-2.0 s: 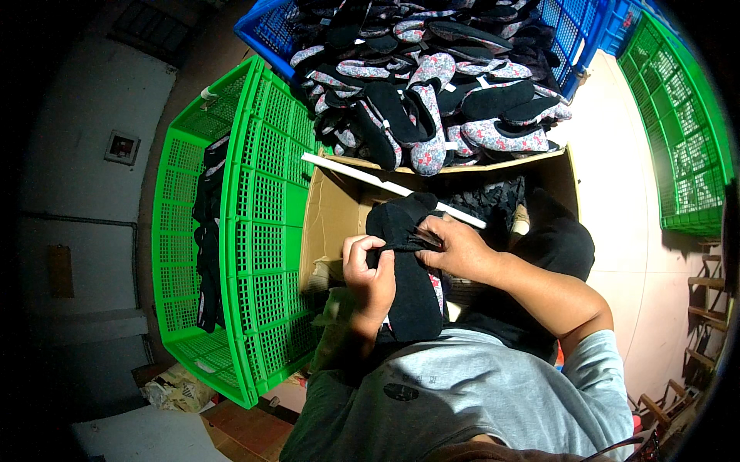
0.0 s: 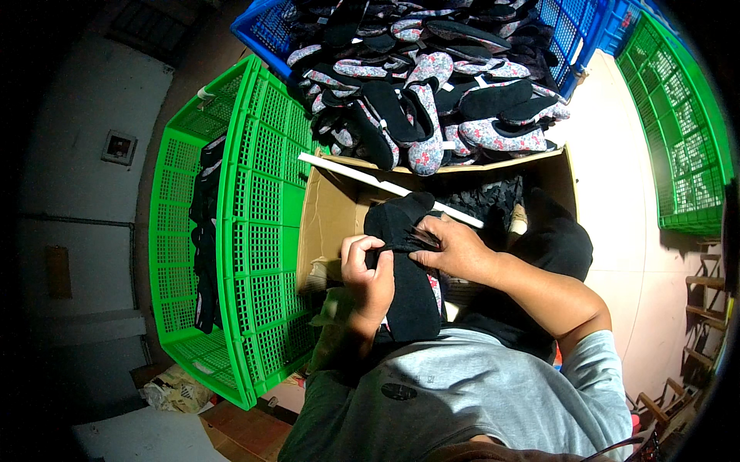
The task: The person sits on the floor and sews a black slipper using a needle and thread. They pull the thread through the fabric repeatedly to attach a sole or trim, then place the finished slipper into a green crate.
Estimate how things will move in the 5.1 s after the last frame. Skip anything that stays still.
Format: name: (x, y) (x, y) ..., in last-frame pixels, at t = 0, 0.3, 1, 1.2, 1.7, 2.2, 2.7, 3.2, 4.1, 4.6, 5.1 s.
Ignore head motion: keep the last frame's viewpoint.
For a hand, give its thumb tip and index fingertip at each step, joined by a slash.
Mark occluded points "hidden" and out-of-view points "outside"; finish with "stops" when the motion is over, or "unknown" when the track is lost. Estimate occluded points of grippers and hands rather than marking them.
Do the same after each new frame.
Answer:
black slipper with floral lining: (410, 281) (410, 281) (411, 281) (410, 281) (410, 281) (411, 280) (407, 282) (404, 279) (375, 230) (402, 192) (471, 250)
small dark thread snips: (425, 239) (425, 239) (425, 239) (425, 239) (425, 239) (422, 238) (425, 236) (429, 237) (435, 221) hidden hidden
right hand: (415, 259)/(421, 235) (415, 259)/(422, 236) (415, 259)/(422, 236) (415, 259)/(422, 235) (415, 259)/(421, 237) (418, 254)/(419, 232) (422, 252)/(420, 234) (420, 252)/(420, 234) (413, 236)/(411, 215) (454, 209)/(457, 183) (479, 258)/(495, 232)

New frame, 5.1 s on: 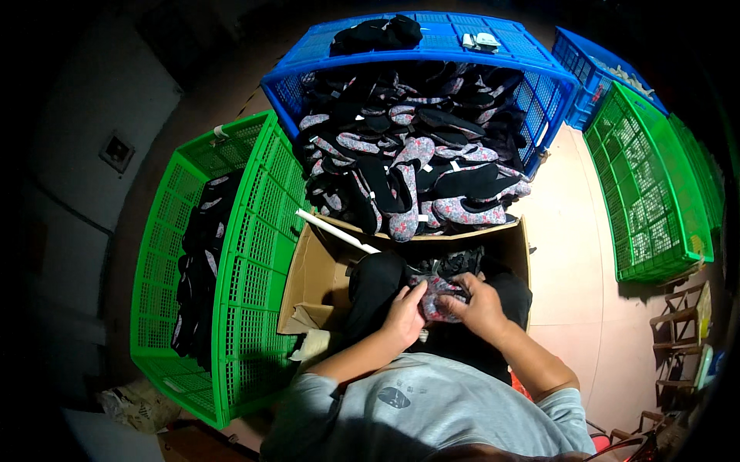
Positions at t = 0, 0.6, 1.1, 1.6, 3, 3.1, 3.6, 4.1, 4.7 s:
black slipper with floral lining: (435, 298) (389, 323) (391, 308) (395, 288) (382, 294) (382, 294) (377, 293) (378, 300) (371, 296)
small dark thread snips: hidden hidden hidden (409, 258) (406, 280) (407, 280) (397, 286) (403, 295) (401, 282)
left hand: (423, 281)/(426, 281) (380, 306)/(372, 307) (374, 300)/(370, 286) (384, 307)/(375, 296) (368, 310)/(363, 301) (369, 311)/(364, 305) (351, 305)/(351, 303) (381, 318)/(375, 297) (368, 315)/(362, 296)
right hand: (441, 302)/(454, 284) (384, 326)/(391, 315) (382, 289)/(385, 287) (390, 267)/(389, 273) (387, 278)/(394, 276) (387, 279)/(394, 276) (388, 288)/(385, 279) (386, 301)/(380, 289) (394, 298)/(401, 276)

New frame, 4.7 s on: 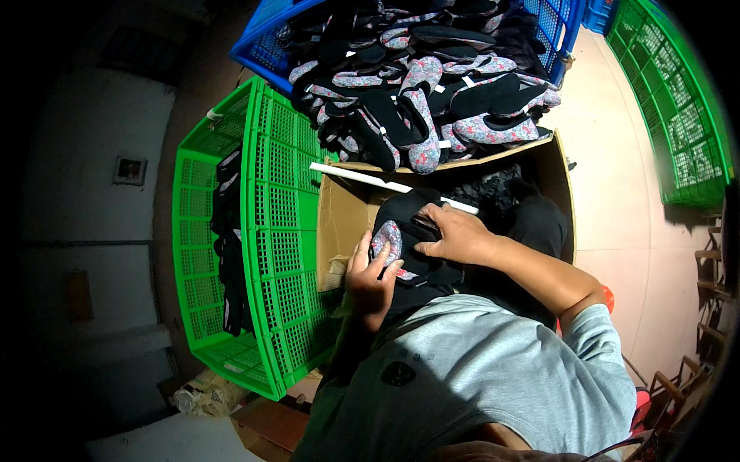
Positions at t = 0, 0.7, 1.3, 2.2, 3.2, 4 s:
black slipper with floral lining: (397, 245) (400, 233) (401, 223) (395, 241) (402, 251) (396, 250)
small dark thread snips: (427, 224) (412, 245) (415, 235) (440, 214) (436, 227) (430, 214)
left hand: (397, 265)/(387, 247) (384, 219)/(383, 213) (382, 214)/(380, 203) (334, 219)/(343, 199) (345, 214)/(356, 206) (333, 218)/(347, 215)
right hand: (421, 244)/(426, 217) (410, 260)/(413, 247) (407, 251)/(414, 242) (428, 237)/(419, 225) (427, 252)/(419, 243) (430, 212)/(429, 208)

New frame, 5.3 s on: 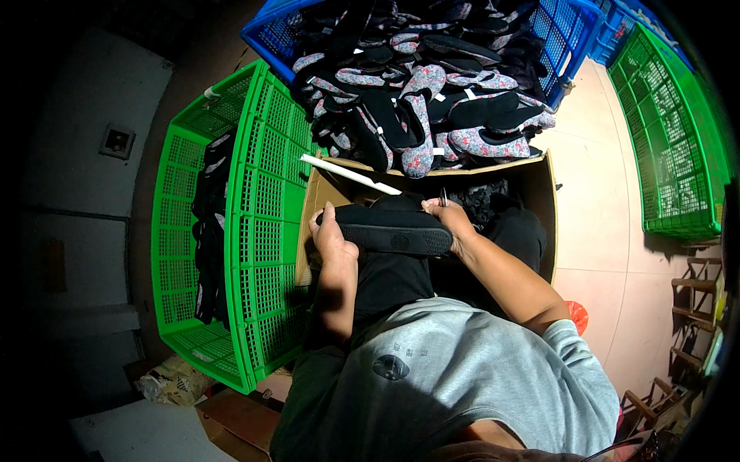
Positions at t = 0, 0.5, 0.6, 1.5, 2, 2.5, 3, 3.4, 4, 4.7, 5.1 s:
black slipper with floral lining: (386, 230) (386, 229) (386, 229) (394, 230) (393, 220) (393, 219) (408, 202) (406, 205) (178, 258) hidden hidden
small dark thread snips: (443, 199) (440, 199) (439, 198) (428, 212) (430, 211) (428, 212) (448, 194) (450, 193) (438, 197) stops
left hand: (326, 201)/(324, 206) (324, 200)/(323, 206) (322, 203)/(321, 204) (364, 205)/(344, 193) (368, 223)/(357, 201) (364, 221)/(360, 198) (390, 232)/(384, 214) (410, 244)/(414, 243) (275, 197)/(281, 187) (411, 168)/(392, 164) (420, 160)/(416, 163)
right hand: (423, 202)/(426, 204) (421, 204)/(423, 207) (418, 206)/(421, 206) (408, 221)/(417, 214) (410, 220)/(416, 213) (409, 221)/(413, 212) (426, 196)/(433, 196) (432, 191)/(435, 192) (422, 201)/(421, 202) stops

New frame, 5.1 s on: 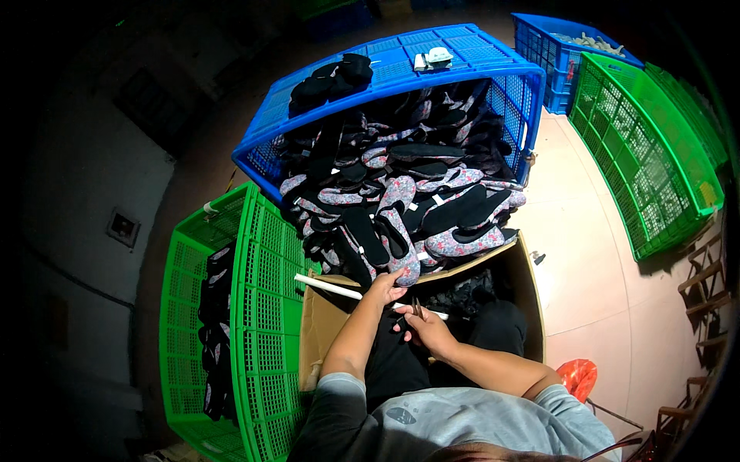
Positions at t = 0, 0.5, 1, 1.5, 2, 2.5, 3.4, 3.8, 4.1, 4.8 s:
black slipper with floral lining: (397, 246) (398, 245) (374, 378) (355, 409) (372, 401) (366, 398) (381, 384) (378, 384) (375, 384) (360, 407)
small dark thread snips: (417, 310) (439, 294) (432, 292) (412, 307) (415, 306) (436, 287) (393, 335) (391, 335) (391, 335) (389, 343)
left hand: (403, 268)/(400, 271) (395, 265)/(398, 262) (360, 396)/(372, 382) (376, 349)/(372, 324) (374, 332)/(372, 327) (374, 340)/(371, 339) (382, 342)/(380, 341) (381, 342)/(380, 341) (382, 342)/(379, 341) (375, 328)/(373, 322)
right hand: (406, 315)/(396, 311) (422, 299)/(417, 293) (414, 301)/(412, 292) (401, 324)/(393, 312) (401, 322)/(394, 309) (423, 292)/(412, 291) (400, 333)/(403, 340) (399, 333)/(401, 341) (398, 331)/(400, 340) (398, 340)/(399, 348)

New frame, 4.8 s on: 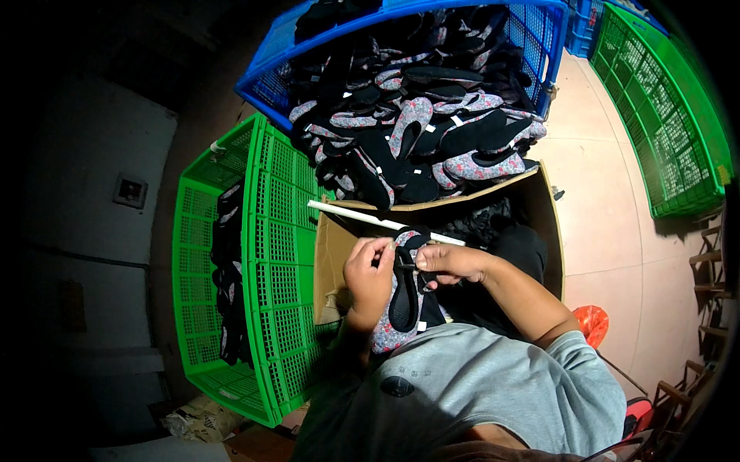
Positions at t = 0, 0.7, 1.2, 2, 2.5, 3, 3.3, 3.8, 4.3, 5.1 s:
small dark thread snips: (408, 266) (409, 290) (425, 252) (425, 243) (424, 250) (424, 248) (423, 249) (423, 247) stops
left hand: (393, 248)/(391, 241) (396, 239)/(396, 233) (400, 259)/(401, 240) (409, 248)/(404, 241) (412, 234)/(404, 239) (413, 232)/(406, 238) (411, 235)/(405, 238) (416, 232)/(412, 237) stops
right hand: (417, 262)/(419, 272) (413, 288)/(417, 295) (430, 252)/(433, 259) (432, 244)/(431, 249) (427, 253)/(430, 253) (429, 252)/(432, 248) (427, 253)/(430, 249) (425, 251)/(425, 252) stops

